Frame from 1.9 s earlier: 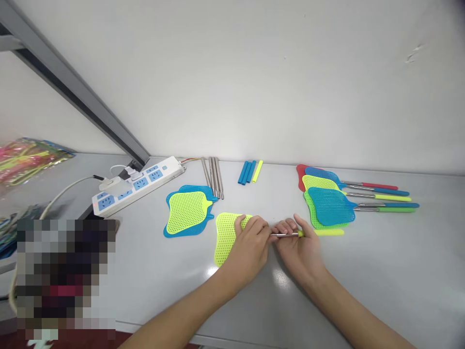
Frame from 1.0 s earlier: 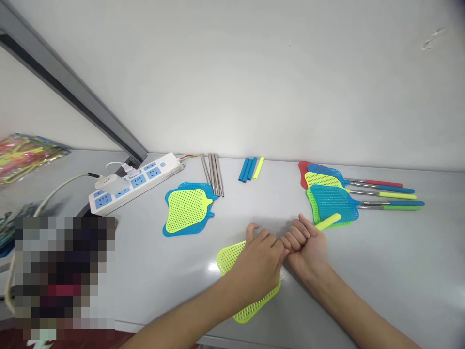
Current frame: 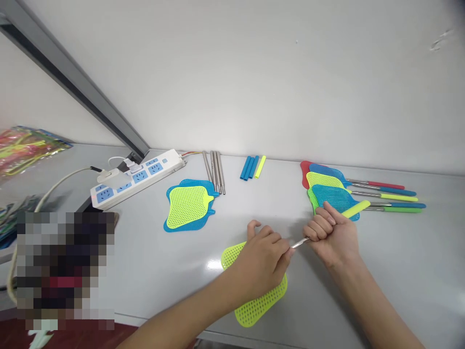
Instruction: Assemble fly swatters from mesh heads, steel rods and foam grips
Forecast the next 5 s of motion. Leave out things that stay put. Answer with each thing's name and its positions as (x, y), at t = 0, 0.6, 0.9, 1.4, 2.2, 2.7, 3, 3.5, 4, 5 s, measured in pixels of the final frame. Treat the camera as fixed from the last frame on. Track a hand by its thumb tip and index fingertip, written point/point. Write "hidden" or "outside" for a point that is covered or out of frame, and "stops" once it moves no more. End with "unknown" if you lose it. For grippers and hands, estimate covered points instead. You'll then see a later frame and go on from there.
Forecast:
yellow-green fly swatter with telescopic steel rod: (296, 245) (288, 236) (283, 232) (280, 238) (280, 241) (280, 241) (282, 243) (283, 244) stops
left hand: (290, 251)/(283, 265) (271, 239)/(280, 243) (258, 241)/(277, 238) (278, 241)/(276, 250) (280, 241)/(275, 252) (280, 242)/(275, 254) (282, 245)/(278, 257) (284, 246)/(280, 259) stops
right hand: (325, 205)/(334, 226) (312, 211)/(321, 228) (311, 211)/(314, 227) (303, 215)/(308, 229) stops

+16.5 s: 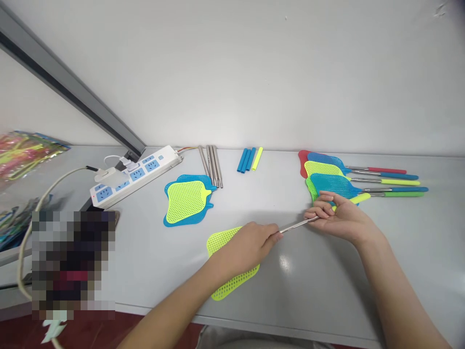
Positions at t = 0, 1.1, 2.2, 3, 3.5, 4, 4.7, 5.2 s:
yellow-green fly swatter with telescopic steel rod: (288, 229) (277, 217) (259, 222) (263, 218) (262, 219) (256, 220) (249, 225) (251, 224)
left hand: (279, 234)/(272, 249) (255, 229)/(269, 225) (286, 223)/(263, 235) (283, 217)/(260, 230) (278, 218)/(262, 229) (278, 221)/(274, 223) (280, 223)/(272, 228) (281, 222)/(272, 228)
right hand: (320, 196)/(333, 201) (311, 196)/(320, 203) (303, 201)/(311, 215) (316, 196)/(325, 207) (309, 198)/(320, 210) (304, 199)/(311, 213) (299, 200)/(307, 213) (304, 197)/(312, 210)

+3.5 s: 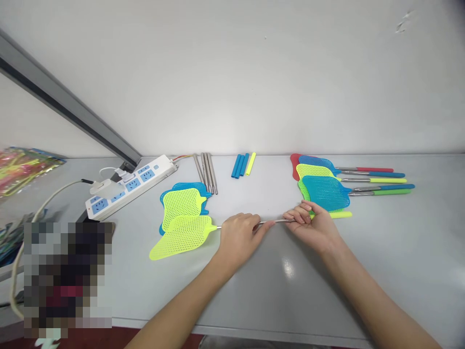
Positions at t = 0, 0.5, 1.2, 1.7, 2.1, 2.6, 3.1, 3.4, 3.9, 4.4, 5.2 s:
yellow-green fly swatter with telescopic steel rod: (256, 224) (251, 225) (244, 231) (246, 230) (245, 225) (244, 225) (245, 226) (248, 224) (254, 222) (257, 223) (257, 226)
left hand: (272, 222)/(257, 234) (272, 225)/(269, 227) (274, 227)/(267, 233) (275, 226)/(267, 233) (271, 222)/(259, 231) (270, 223)/(258, 232) (270, 223)/(259, 231) (267, 222)/(255, 229) (266, 222)/(256, 231) (267, 224)/(259, 232) (267, 225)/(260, 234)
right hand: (302, 201)/(313, 212) (296, 202)/(304, 215) (292, 203)/(299, 215) (296, 200)/(304, 212) (304, 196)/(314, 207) (304, 197)/(312, 207) (302, 198)/(309, 207) (304, 198)/(312, 207) stops

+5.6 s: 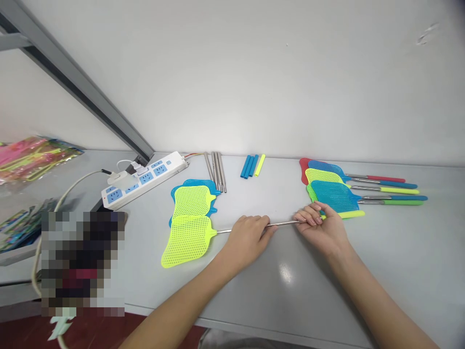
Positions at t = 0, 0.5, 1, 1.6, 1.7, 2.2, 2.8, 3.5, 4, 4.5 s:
yellow-green fly swatter with telescopic steel rod: (264, 226) (264, 226) (264, 226) (264, 226) (264, 226) (264, 227) (266, 226) (291, 228) (283, 221) (270, 216)
left hand: (275, 227)/(267, 234) (276, 228)/(268, 233) (276, 228)/(268, 233) (276, 229)/(268, 233) (276, 229)/(268, 233) (276, 228)/(269, 232) (276, 228)/(268, 235) (287, 233)/(277, 239) (280, 226)/(268, 233) (271, 219)/(257, 226)
right hand: (315, 203)/(323, 213) (314, 203)/(322, 213) (313, 203)/(321, 212) (313, 203)/(322, 212) (313, 202)/(321, 212) (313, 202)/(321, 212) (315, 204)/(323, 211) (351, 196)/(365, 210) (352, 197)/(364, 211) (340, 201)/(350, 215)

